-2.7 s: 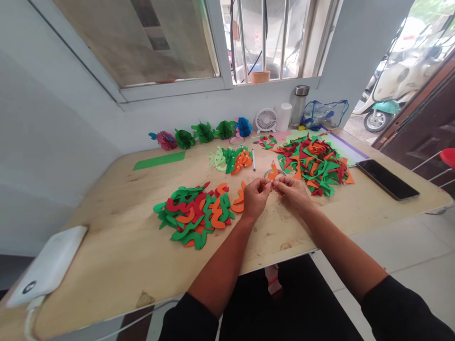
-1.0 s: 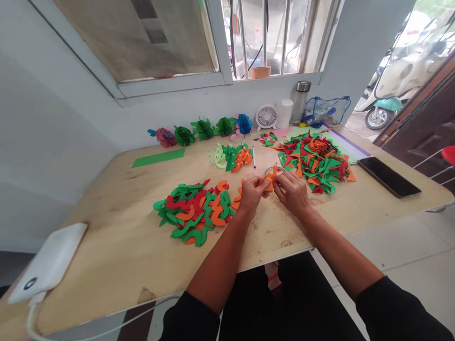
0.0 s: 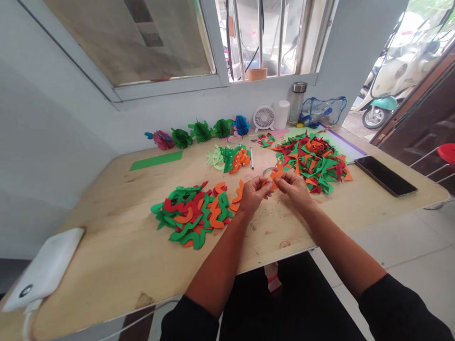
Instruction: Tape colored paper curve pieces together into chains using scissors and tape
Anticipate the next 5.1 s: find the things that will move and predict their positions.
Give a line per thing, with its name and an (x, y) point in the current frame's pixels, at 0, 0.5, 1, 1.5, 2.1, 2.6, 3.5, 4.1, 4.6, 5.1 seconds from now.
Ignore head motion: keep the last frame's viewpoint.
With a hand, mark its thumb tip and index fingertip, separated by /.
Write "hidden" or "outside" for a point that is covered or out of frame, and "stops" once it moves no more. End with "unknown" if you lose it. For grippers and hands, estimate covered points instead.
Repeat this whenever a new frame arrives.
orange paper curve chain: (276, 176) (274, 177) (274, 179) (277, 186) (284, 184) (281, 179) (240, 159) stops
left hand: (274, 182)/(271, 185) (274, 183)/(270, 181) (275, 184)/(271, 184) (280, 190)/(276, 194) (280, 188)/(278, 202) (272, 183)/(273, 189) (236, 155)/(235, 162) (234, 194)/(235, 194) (242, 202)/(244, 200) (244, 199)/(247, 196)
right hand: (274, 178)/(281, 186) (273, 179)/(274, 187) (281, 173)/(278, 177) (279, 175)/(281, 180) (286, 170)/(287, 176) (286, 170)/(286, 180) (292, 167)/(286, 172) (289, 173)/(284, 172) (288, 175)/(282, 174) (294, 172)/(289, 171)

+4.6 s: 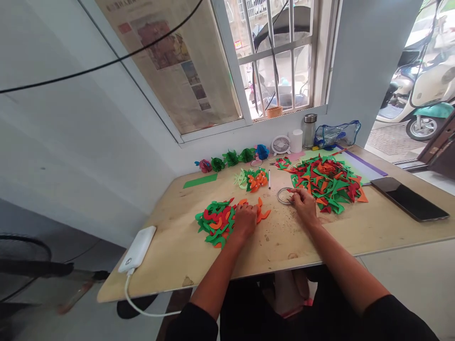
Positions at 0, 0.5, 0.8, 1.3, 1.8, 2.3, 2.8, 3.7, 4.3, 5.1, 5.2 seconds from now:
small dark scissors: (294, 205) (294, 205) (294, 205) (294, 205) (295, 200) (299, 199) (299, 191) (298, 190) (300, 188) (294, 197) (294, 199)
orange wavy paper piece: (259, 207) (262, 208) (277, 214) (275, 222) stops
left hand: (258, 216)/(260, 214) (259, 212)/(261, 210) (277, 222)/(278, 221) (283, 203)/(285, 203) (282, 201)/(285, 203) (283, 203)/(286, 204) (284, 206)/(281, 208) (284, 211)/(283, 213) (283, 206)/(286, 200) (276, 206)/(278, 203) (277, 207)/(278, 203)
right hand: (294, 194)/(290, 193) (299, 191)/(296, 191) (302, 189)/(299, 190) (305, 186)/(301, 188) (298, 196)/(297, 197) (298, 203)/(298, 199) (298, 196)/(298, 196) (289, 194)/(292, 197) (291, 191)/(295, 194) (299, 199)/(294, 207) (297, 201)/(291, 208)

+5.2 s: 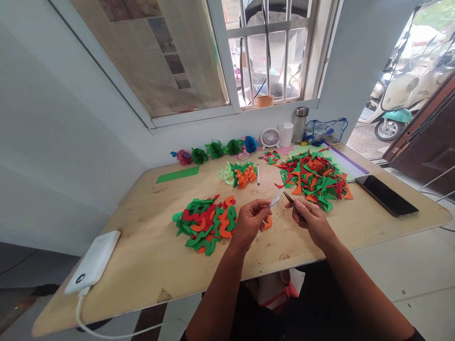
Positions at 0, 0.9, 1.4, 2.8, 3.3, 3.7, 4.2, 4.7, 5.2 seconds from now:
thin white tape roll: (276, 199) (277, 205) (276, 204) (277, 209) (269, 201) (270, 198) (271, 198) (272, 197) (280, 205)
small dark scissors: (291, 201) (287, 201) (287, 200) (289, 208) (286, 209) (284, 212) (281, 213) (288, 203) (288, 205)
left hand: (272, 209)/(273, 204) (275, 214)/(276, 211) (273, 213)/(273, 210) (275, 214)/(275, 211) (265, 207)/(262, 199) (276, 210)/(269, 197) (274, 209)/(269, 200) (273, 209)/(270, 205) (278, 213)/(276, 213)
right hand: (294, 202)/(286, 209) (291, 203)/(284, 212) (289, 206)/(286, 209) (288, 212)/(284, 211) (286, 216)/(286, 212) (282, 218)/(284, 213) (279, 219)/(282, 213) (290, 209)/(287, 210) (292, 209)/(286, 213)

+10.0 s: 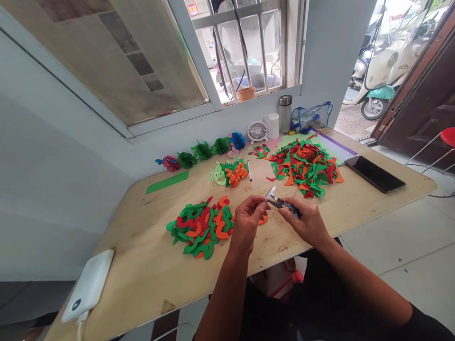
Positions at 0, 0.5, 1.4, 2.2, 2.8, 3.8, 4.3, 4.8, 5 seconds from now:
thin white tape roll: (270, 195) (271, 194) (273, 186) (288, 192) (278, 184) (277, 185) (281, 190) (276, 190) (276, 190)
small dark scissors: (283, 204) (283, 204) (307, 195) (308, 195) (312, 195) (334, 194) (334, 195) (299, 200) (285, 205)
left hand: (268, 204)/(268, 203) (269, 204)/(269, 202) (283, 191)/(286, 183) (290, 193)/(277, 176) (280, 191)/(273, 175) (281, 187)/(279, 183) (280, 193)/(282, 182) (264, 198)/(265, 190) (260, 200)/(263, 193)
right hand: (280, 210)/(279, 205) (280, 209)/(278, 206) (302, 200)/(305, 195) (305, 201)/(307, 196) (308, 199)/(310, 196) (327, 196)/(328, 194) (328, 197)/(328, 196) (296, 206)/(298, 201) (283, 209)/(286, 203)

